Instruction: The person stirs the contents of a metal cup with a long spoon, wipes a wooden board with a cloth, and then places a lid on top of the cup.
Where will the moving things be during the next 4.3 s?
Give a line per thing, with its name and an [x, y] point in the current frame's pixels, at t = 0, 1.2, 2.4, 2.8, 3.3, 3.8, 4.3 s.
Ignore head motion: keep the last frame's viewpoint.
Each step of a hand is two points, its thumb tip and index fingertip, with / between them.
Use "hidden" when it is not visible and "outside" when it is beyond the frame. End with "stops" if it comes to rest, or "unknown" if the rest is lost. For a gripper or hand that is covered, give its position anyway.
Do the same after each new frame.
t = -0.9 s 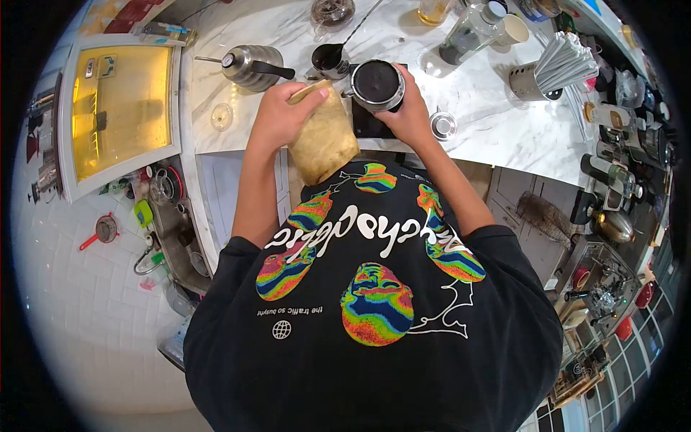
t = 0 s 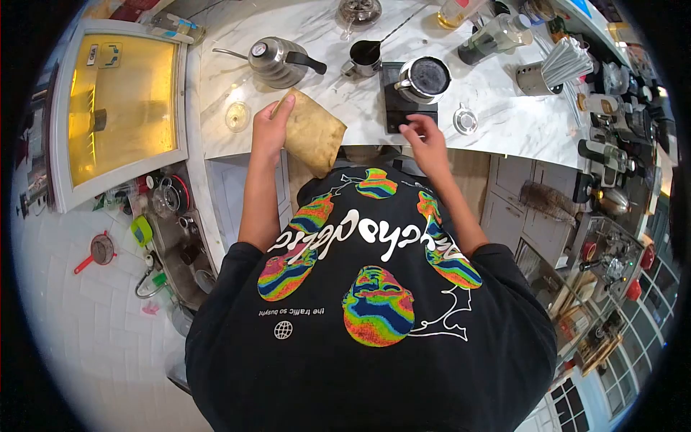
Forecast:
stained yellow cloth: [313, 132] [312, 122] [295, 131] [324, 134] [366, 134] [360, 132] [367, 134]
left hand: [292, 94]/[298, 101] [301, 121]/[292, 115] [272, 111]/[274, 102] [299, 118]/[299, 104] [344, 118]/[349, 109] [338, 115]/[342, 107] [341, 121]/[347, 114]
right hand: [400, 127]/[407, 116] [328, 107]/[339, 95] [328, 129]/[338, 109] [362, 134]/[367, 112] [401, 132]/[406, 112] [389, 121]/[399, 105] [400, 127]/[410, 110]

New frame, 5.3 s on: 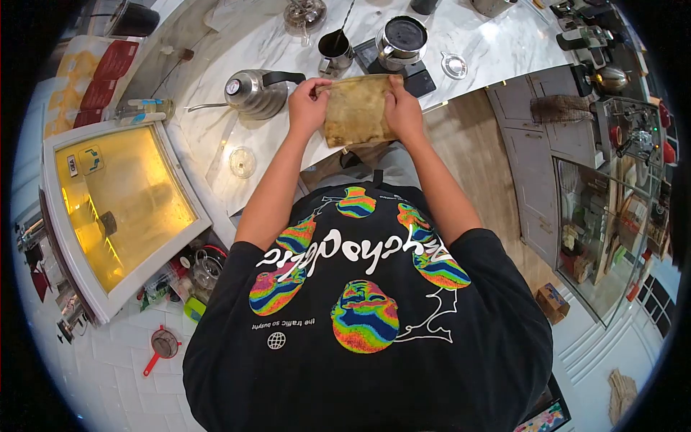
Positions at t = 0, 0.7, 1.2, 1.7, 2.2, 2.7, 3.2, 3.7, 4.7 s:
stained yellow cloth: [357, 109] [312, 142] [300, 141] [299, 136] stops
small round metal lid: [455, 66] [455, 66] [455, 66] [455, 66] [455, 66] [450, 66] [448, 79] [462, 71] [395, 37]
left hand: [329, 91]/[329, 82] [279, 138]/[276, 129] [269, 147]/[261, 135] [269, 147]/[262, 137] [274, 149]/[265, 141] [352, 109]/[343, 101] [392, 107]/[385, 102] [389, 109]/[383, 105] [381, 55]/[373, 49]
right hand: [388, 92]/[391, 76] [335, 120]/[329, 103] [323, 121]/[316, 104] [326, 117]/[320, 104] [361, 119]/[360, 103] [442, 72]/[443, 57] [451, 92]/[449, 67] [471, 66]/[461, 53] [415, 51]/[400, 31]

